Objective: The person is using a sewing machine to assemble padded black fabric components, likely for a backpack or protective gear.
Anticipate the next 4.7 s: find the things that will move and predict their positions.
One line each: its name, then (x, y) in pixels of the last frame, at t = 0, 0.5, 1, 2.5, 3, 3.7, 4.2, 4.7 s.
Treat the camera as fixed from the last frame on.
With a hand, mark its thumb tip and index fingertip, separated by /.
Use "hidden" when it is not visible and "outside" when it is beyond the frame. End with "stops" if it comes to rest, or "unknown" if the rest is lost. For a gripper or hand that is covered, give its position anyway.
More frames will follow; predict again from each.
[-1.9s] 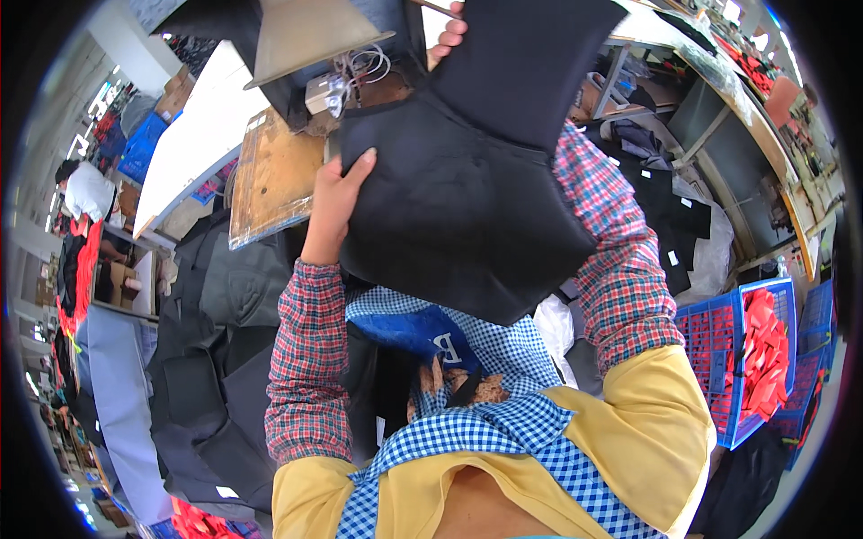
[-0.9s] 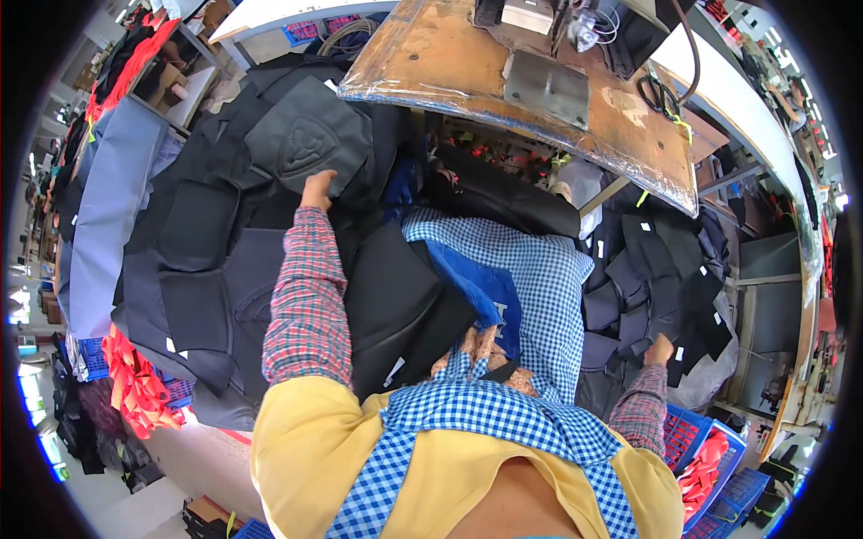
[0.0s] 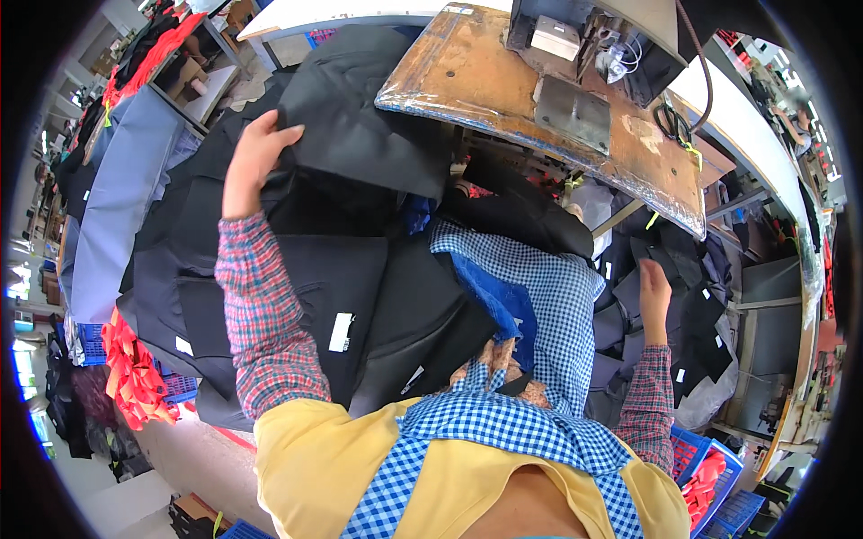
black padded fabric panel: (364, 121) (384, 280) (520, 255) (505, 164) (506, 168) (629, 253) (670, 239) (654, 211)
left hand: (300, 132)/(295, 126) (229, 330)/(231, 286) (441, 216)/(412, 196) (576, 74)/(561, 65) (576, 79)/(563, 67) (584, 163)/(558, 135) (591, 122)/(572, 118) (567, 106)/(559, 107)
right hand: (645, 269)/(644, 262) (543, 218)/(529, 193) (558, 227)/(546, 200) (496, 170)/(491, 155) (496, 172)/(492, 158) (672, 266)/(672, 243) (717, 247)/(715, 233) (709, 211)/(704, 196)

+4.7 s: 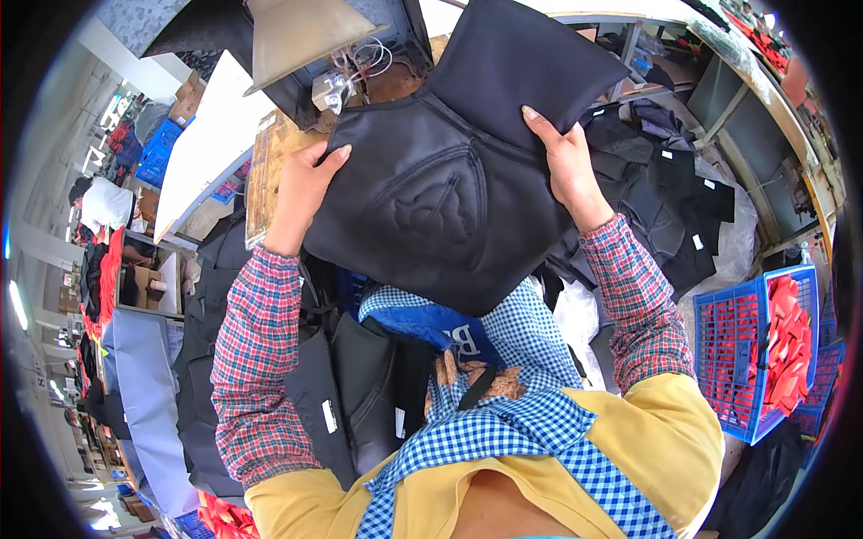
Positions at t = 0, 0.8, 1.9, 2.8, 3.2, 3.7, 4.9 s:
black padded fabric panel: (458, 168) (615, 177) hidden hidden hidden hidden hidden
black padded mesh-backed panel with label: (453, 227) (453, 227) (503, 216) (462, 277) (400, 335) (410, 322) (385, 292)
left hand: (346, 150)/(349, 152) (333, 244)/(342, 244) (506, 250)/(489, 211) (413, 305)/(393, 266) (288, 379)/(285, 373) (445, 362)/(478, 326) (348, 271)/(345, 241)
right hand: (527, 110)/(524, 98) (721, 152)/(710, 142) (541, 224)/(539, 195) (562, 208)/(558, 191) (521, 354)/(500, 306) (519, 370)/(491, 329) (363, 267)/(378, 249)

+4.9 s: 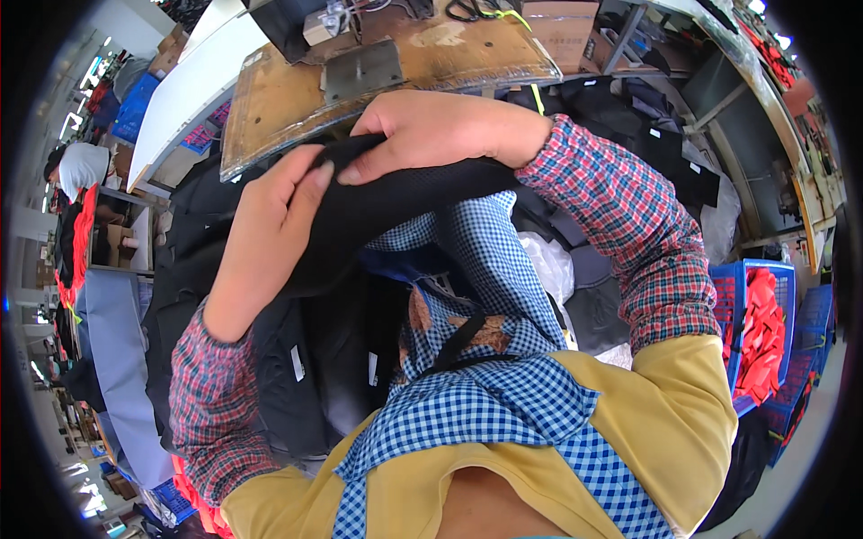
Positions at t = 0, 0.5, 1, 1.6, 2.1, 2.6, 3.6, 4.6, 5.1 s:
black padded mesh-backed panel with label: (371, 209) (346, 195) (351, 179) (353, 156) (354, 151) (355, 151) (350, 169) (347, 201) hidden
left hand: (332, 184)/(331, 155) (297, 121)/(304, 123) (324, 100)/(321, 103) (340, 57)/(330, 47) (339, 50)/(331, 45) (340, 47)/(337, 47) (338, 63)/(329, 63) (305, 121)/(298, 137) (419, 303)/(397, 273)
right hand: (350, 180)/(365, 167) (312, 124)/(314, 120) (335, 77)/(330, 81) (355, 44)/(352, 53) (356, 33)/(348, 46) (356, 31)/(350, 44) (353, 46)/(352, 62) (347, 137)/(349, 86) (574, 159)/(553, 56)

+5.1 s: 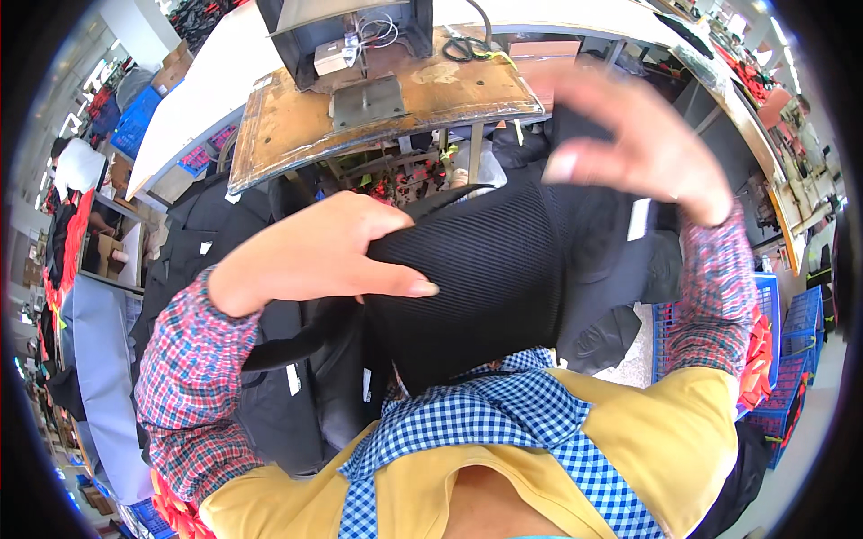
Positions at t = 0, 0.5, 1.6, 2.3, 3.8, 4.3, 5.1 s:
black padded mesh-backed panel with label: hidden hidden (340, 259) (315, 287) (330, 253) (332, 192) (326, 174)
black padded mesh-backed panel with label: (519, 269) (522, 303) (501, 167) (497, 274) (472, 230) (459, 147) (463, 129)
black binding strip: (290, 350) (403, 184) hidden hidden hidden hidden hidden
left hand: (426, 294)/(405, 272) (379, 282)/(388, 265) (339, 150)/(331, 148) (342, 203)/(335, 196) (349, 184)/(339, 173) (339, 113)/(339, 111) (334, 88)/(336, 85)
right hand: (555, 172)/(538, 90) (521, 284)/(536, 231) (455, 93)/(470, 91) (534, 244)/(537, 234) (418, 163)/(439, 161) (395, 74)/(421, 83) (388, 54)/(410, 62)

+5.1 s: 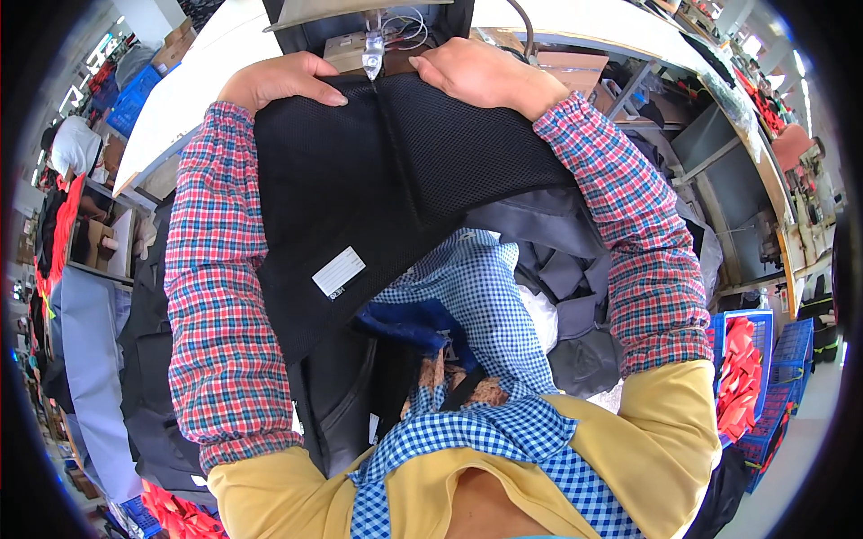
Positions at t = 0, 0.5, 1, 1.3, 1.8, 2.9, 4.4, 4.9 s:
black padded mesh-backed panel with label: (330, 202) (334, 200) (333, 211) (342, 234) (523, 262) (519, 178) (501, 140) (512, 144)
black padded mesh-backed panel with label: (492, 162) (495, 158) (499, 164) (619, 167) hidden hidden hidden hidden
left hand: (344, 100)/(346, 93) (345, 99)/(345, 93) (342, 101)/(341, 96) (354, 155)/(347, 152) (436, 226)/(404, 202) (364, 87)/(366, 107) (354, 67)/(352, 72) (326, 53)/(326, 60)
right hand: (413, 63)/(436, 73) (420, 61)/(438, 70) (426, 59)/(442, 70) (623, 52)/(629, 38) (620, 155)/(595, 122) (466, 82)/(476, 82) (452, 50)/(464, 53) (461, 47)/(477, 54)

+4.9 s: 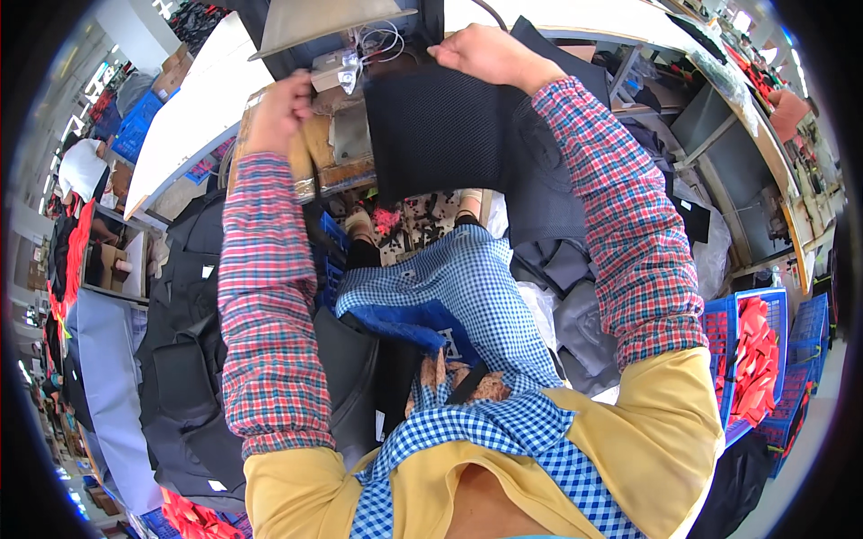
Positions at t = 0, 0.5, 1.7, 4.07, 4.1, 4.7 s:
black padded mesh-backed panel with label: (492, 141) (489, 152) (563, 200) hidden hidden hidden
black binding strip: (314, 175) (228, 220) hidden (391, 203) (405, 197) (454, 220)
left hand: (309, 74)/(311, 80) (82, 156)/(82, 167) (333, 276)/(334, 274) (225, 289)/(218, 266) (225, 289)/(218, 266) (457, 243)/(436, 212)
right hand: (430, 55)/(449, 59) (456, 84)/(458, 73) (586, 194)/(591, 183) (389, 202)/(390, 203) (408, 192)/(407, 191) (434, 202)/(448, 199)

